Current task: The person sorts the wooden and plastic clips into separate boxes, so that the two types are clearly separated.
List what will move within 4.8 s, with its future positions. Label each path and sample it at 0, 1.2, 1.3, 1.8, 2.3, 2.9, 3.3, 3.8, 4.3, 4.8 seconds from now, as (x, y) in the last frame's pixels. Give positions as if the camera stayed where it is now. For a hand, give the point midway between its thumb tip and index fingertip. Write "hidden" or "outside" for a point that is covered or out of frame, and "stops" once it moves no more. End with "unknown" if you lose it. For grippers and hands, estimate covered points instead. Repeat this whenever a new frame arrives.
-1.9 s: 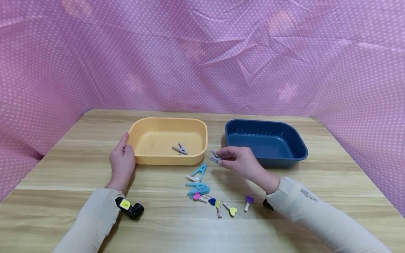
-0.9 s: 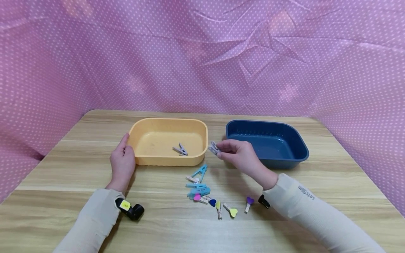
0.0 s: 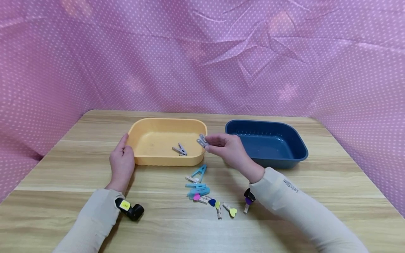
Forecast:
gray plastic clip: (203, 141) (189, 138) (189, 138) (173, 155) stops
right hand: (202, 143) (189, 139) (188, 139) (189, 137) (193, 138) (200, 142) (202, 147) (202, 159) (200, 163) (199, 168)

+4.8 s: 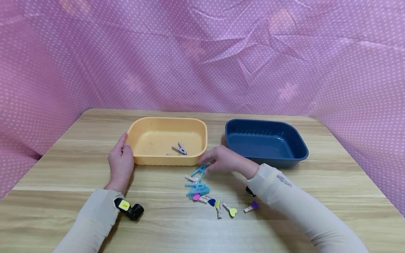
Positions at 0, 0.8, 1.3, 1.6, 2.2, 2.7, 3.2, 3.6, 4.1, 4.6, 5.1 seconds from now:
light blue plastic clip: (200, 171) (198, 173) (196, 173) (196, 173) (196, 171) (193, 170) (194, 161) (194, 151) (200, 139) (200, 136) (198, 131)
right hand: (198, 168) (197, 172) (197, 173) (196, 172) (196, 170) (196, 168) (196, 161) (197, 153) (201, 142) (202, 139) (199, 135)

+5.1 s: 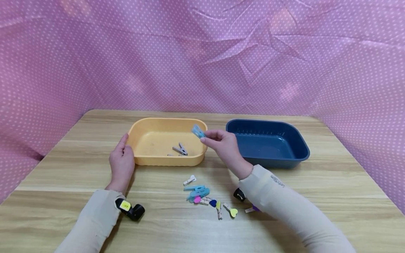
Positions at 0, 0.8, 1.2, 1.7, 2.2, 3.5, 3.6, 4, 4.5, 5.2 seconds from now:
light blue plastic clip: (199, 132) (194, 131) (191, 151) stops

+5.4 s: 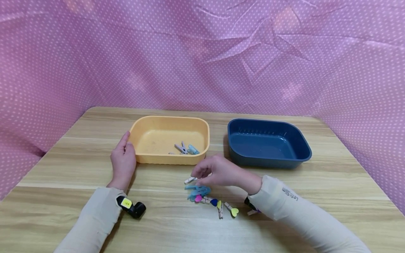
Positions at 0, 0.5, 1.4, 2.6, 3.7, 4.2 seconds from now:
light blue plastic clip: (201, 193) (201, 193) (195, 194) (195, 193) (198, 188) (198, 184)
right hand: (192, 181) (190, 187) (189, 193) (189, 195) (189, 183) (190, 175)

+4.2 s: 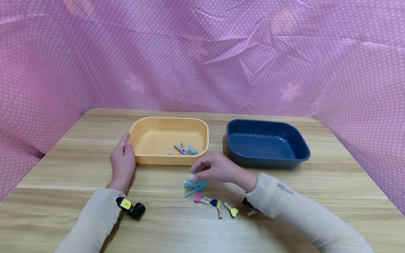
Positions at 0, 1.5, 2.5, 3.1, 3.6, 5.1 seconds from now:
light blue plastic clip: (197, 183) (199, 161) (199, 148) (199, 141) (197, 138) (197, 147)
right hand: (189, 175) (196, 152) (199, 139) (199, 132) (198, 128) (193, 127)

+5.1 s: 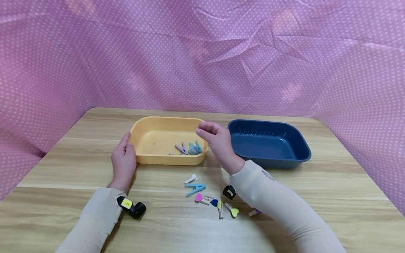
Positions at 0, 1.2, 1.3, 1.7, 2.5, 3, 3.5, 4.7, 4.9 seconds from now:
right hand: (194, 128) (191, 145) (190, 148) (189, 162) (190, 175) (192, 181) (193, 185) (194, 189) (194, 188)

